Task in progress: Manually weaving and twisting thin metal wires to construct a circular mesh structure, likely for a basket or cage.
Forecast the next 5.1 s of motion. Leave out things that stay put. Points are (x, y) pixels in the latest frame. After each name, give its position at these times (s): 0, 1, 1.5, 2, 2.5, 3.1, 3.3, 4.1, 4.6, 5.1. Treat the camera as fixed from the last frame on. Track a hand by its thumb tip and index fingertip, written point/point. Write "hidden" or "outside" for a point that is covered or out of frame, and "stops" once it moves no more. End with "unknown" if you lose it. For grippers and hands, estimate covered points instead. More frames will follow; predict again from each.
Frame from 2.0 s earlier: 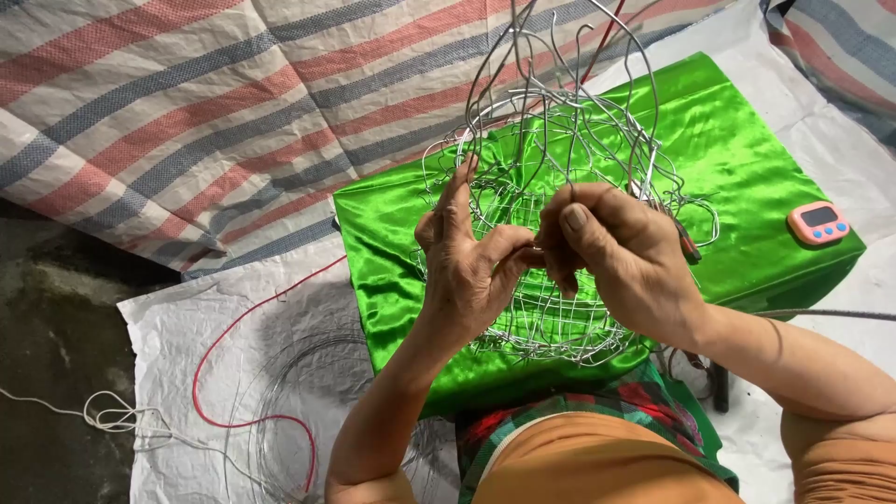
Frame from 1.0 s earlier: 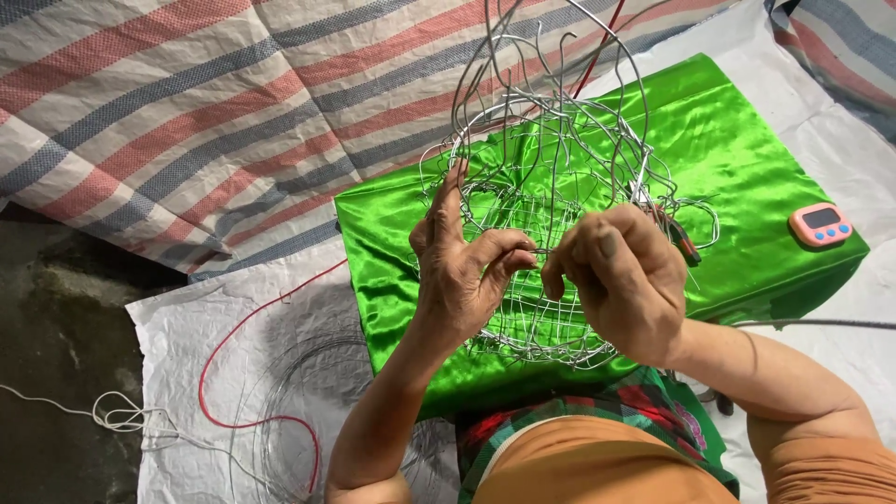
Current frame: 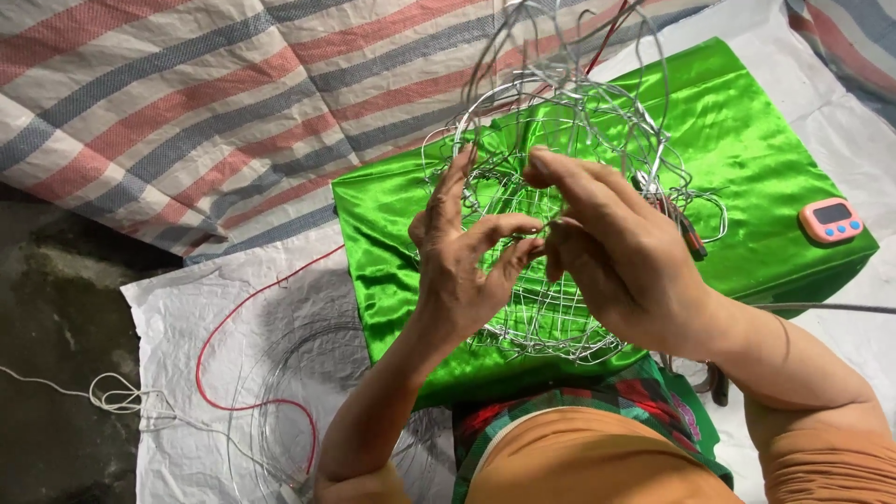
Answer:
silver wire mesh basket: (552, 213) (556, 211) (558, 210) (559, 209) (558, 209) (562, 208) (569, 205) (577, 205) (580, 205) (574, 209)
left hand: (539, 241)/(538, 226) (536, 222)/(517, 226) (527, 222)/(521, 223) (530, 231)/(525, 237) (529, 228)/(537, 210) (534, 225)/(537, 192) (521, 208)/(501, 201) (558, 150)/(542, 79) (552, 156)/(547, 92) (545, 152)/(538, 99)
right hand: (564, 234)/(539, 161) (549, 230)/(544, 145) (556, 219)/(547, 130) (549, 244)/(539, 169) (547, 246)/(560, 104) (561, 230)/(553, 99) (561, 235)/(559, 100) (565, 250)/(554, 116) (563, 155)/(578, 95) (568, 113)/(565, 102)

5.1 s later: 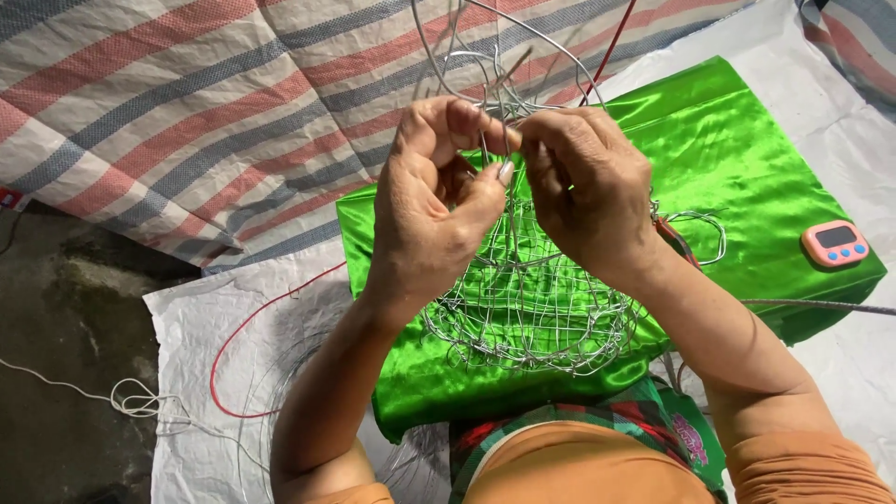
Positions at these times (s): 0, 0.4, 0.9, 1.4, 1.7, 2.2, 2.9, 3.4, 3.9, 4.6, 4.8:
silver wire mesh basket: (533, 231) (529, 231) (519, 232) (512, 235) (507, 234) (514, 235) (526, 227) (526, 232) (515, 228) (535, 227) (529, 230)
left hand: (503, 177)/(488, 130) (506, 182)/(490, 133) (508, 174)/(474, 117) (527, 278)/(509, 252) (505, 264)/(502, 263) (515, 280)/(514, 256) (517, 262)/(521, 253) (517, 251)/(524, 249) (514, 249)/(519, 248) (527, 262)/(523, 256) (528, 260)/(522, 253)
right hand: (534, 138)/(526, 129) (544, 230)/(556, 172) (517, 205)/(522, 136) (528, 211)/(526, 175) (551, 214)/(544, 192) (556, 301)/(538, 304) (542, 410)/(538, 392) (543, 368)/(531, 340) (545, 275)/(533, 276) (533, 279)/(542, 272) (538, 307)/(538, 278)

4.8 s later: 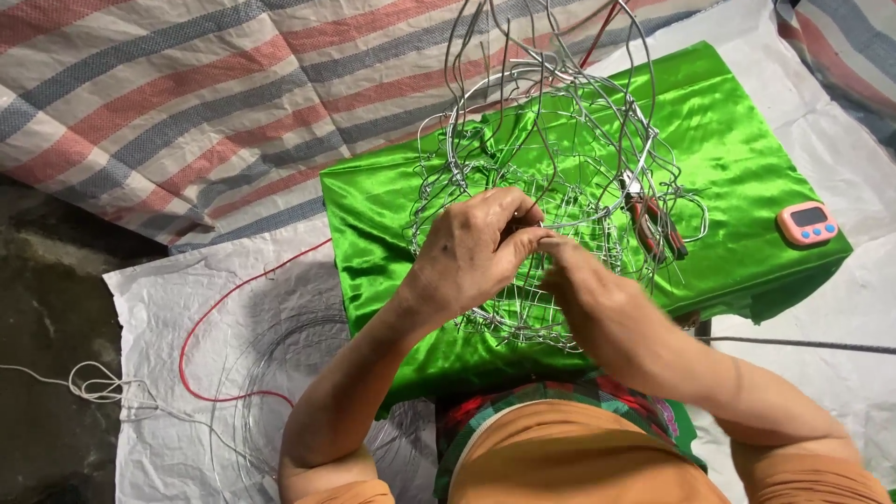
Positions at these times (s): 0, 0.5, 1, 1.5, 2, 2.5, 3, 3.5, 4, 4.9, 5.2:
silver wire mesh basket: (540, 202) (540, 206) (546, 204) (554, 198) (547, 203) (550, 210) (549, 210) (551, 206) (579, 194) (595, 195) (576, 197)
left hand: (543, 231)/(536, 224) (536, 235)/(533, 222) (543, 227)/(537, 217) (553, 223)/(552, 217) (554, 230)/(542, 210) (564, 236)/(555, 222) (563, 237)/(551, 229) (564, 242)/(549, 229) (572, 228)/(562, 226) (575, 243)/(584, 188) (575, 241)/(574, 208)
right hand: (546, 282)/(546, 252) (549, 263)/(563, 237) (556, 224)/(553, 219) (556, 211)/(557, 209) (610, 227)/(591, 183) (558, 181)/(545, 130) (532, 134)/(511, 127) (570, 169)/(564, 150) (594, 137)/(593, 128) (630, 157)/(621, 141) (646, 163)/(638, 145)

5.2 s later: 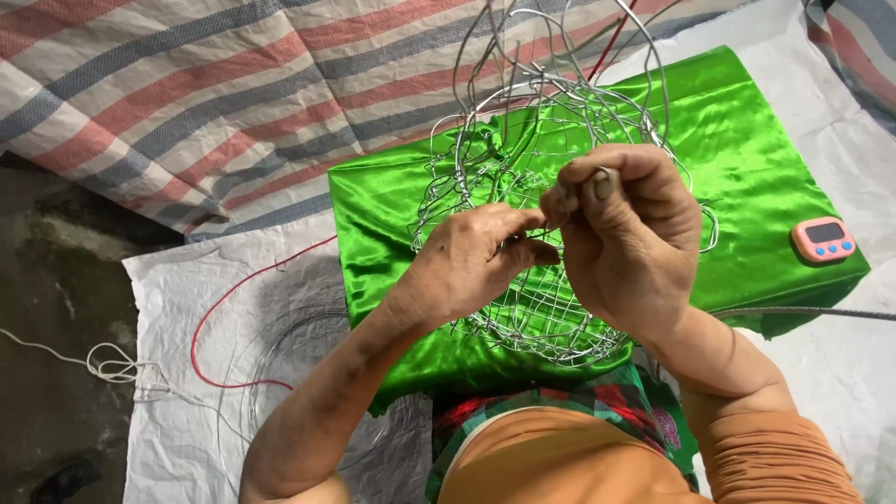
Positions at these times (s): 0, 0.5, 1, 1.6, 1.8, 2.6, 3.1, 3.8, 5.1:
silver wire mesh basket: (543, 217) (541, 213) (553, 226) (538, 235) (532, 237) (513, 239) (519, 243) (539, 234) (566, 222)
left hand: (547, 258)/(550, 226) (538, 245)/(539, 224) (538, 281)/(546, 196) (505, 269)/(534, 269) (519, 251)/(532, 256) (507, 267)/(516, 249) (519, 262)/(537, 240) (526, 260)/(550, 246) (474, 160)/(489, 170)
right hand: (601, 190)/(594, 172) (588, 233)/(571, 215) (600, 213)/(569, 206) (550, 224)/(527, 213) (544, 229)/(521, 216) (521, 265)/(495, 237) (516, 167)/(513, 168) (569, 159)/(571, 82) (651, 197)/(654, 175)

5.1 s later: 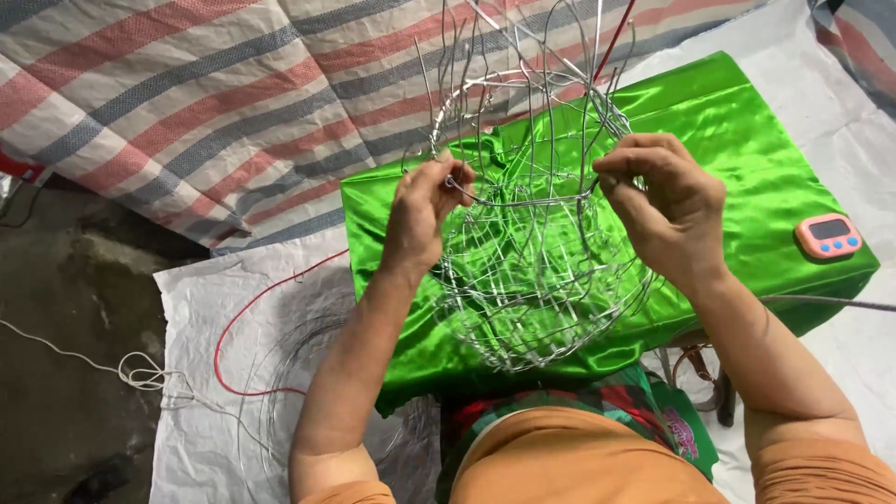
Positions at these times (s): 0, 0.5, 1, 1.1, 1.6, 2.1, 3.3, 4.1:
silver wire mesh basket: (535, 217) (515, 219) (499, 215) (501, 215) (499, 212) (493, 207) stops
left hand: (446, 163)/(461, 172) (447, 231)/(440, 219) (512, 176)/(498, 117) (505, 169)/(491, 113) (490, 175)/(487, 126) (420, 273)/(406, 266) (490, 264)/(453, 229) (496, 213)/(498, 189)
right hand: (607, 189)/(605, 169) (589, 192)/(583, 172) (562, 234)/(533, 221) (547, 209)/(518, 198) (543, 199)/(511, 187) (637, 246)/(640, 245) (605, 246)/(600, 225) (566, 222)/(537, 201)

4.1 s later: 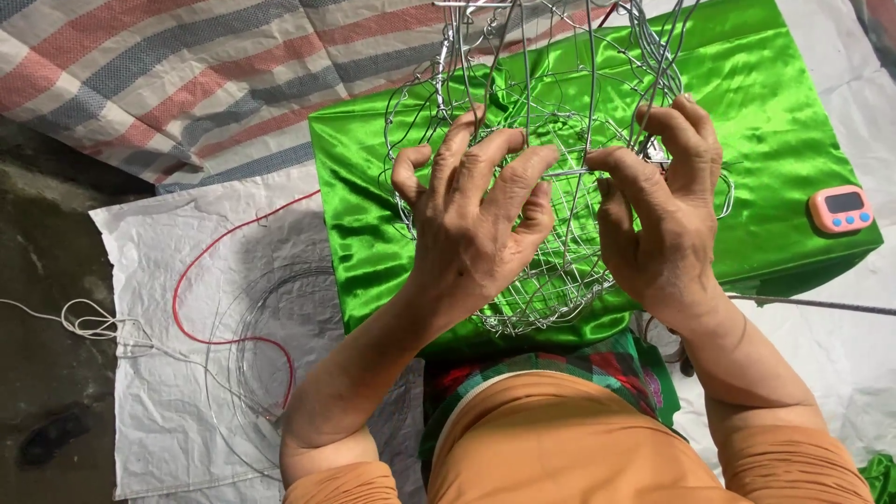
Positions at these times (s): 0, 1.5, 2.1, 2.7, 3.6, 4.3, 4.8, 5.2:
silver wire mesh basket: (539, 168) (530, 159) (526, 157) (530, 152) (521, 163) (506, 185) (512, 187) (515, 181)
left hand: (536, 173)/(549, 143) (532, 245)/(531, 252) (491, 228)/(491, 221) (493, 223)/(490, 186) (517, 231)/(501, 229) (517, 176)/(484, 110) (523, 163)/(518, 135) (521, 157)/(527, 130)
right hand: (617, 189)/(590, 162) (543, 243)/(552, 239) (538, 250)/(550, 244) (544, 253)/(553, 238) (514, 124)/(518, 14) (529, 56)/(519, 22) (524, 83)/(517, 43) (477, 171)/(465, 132)

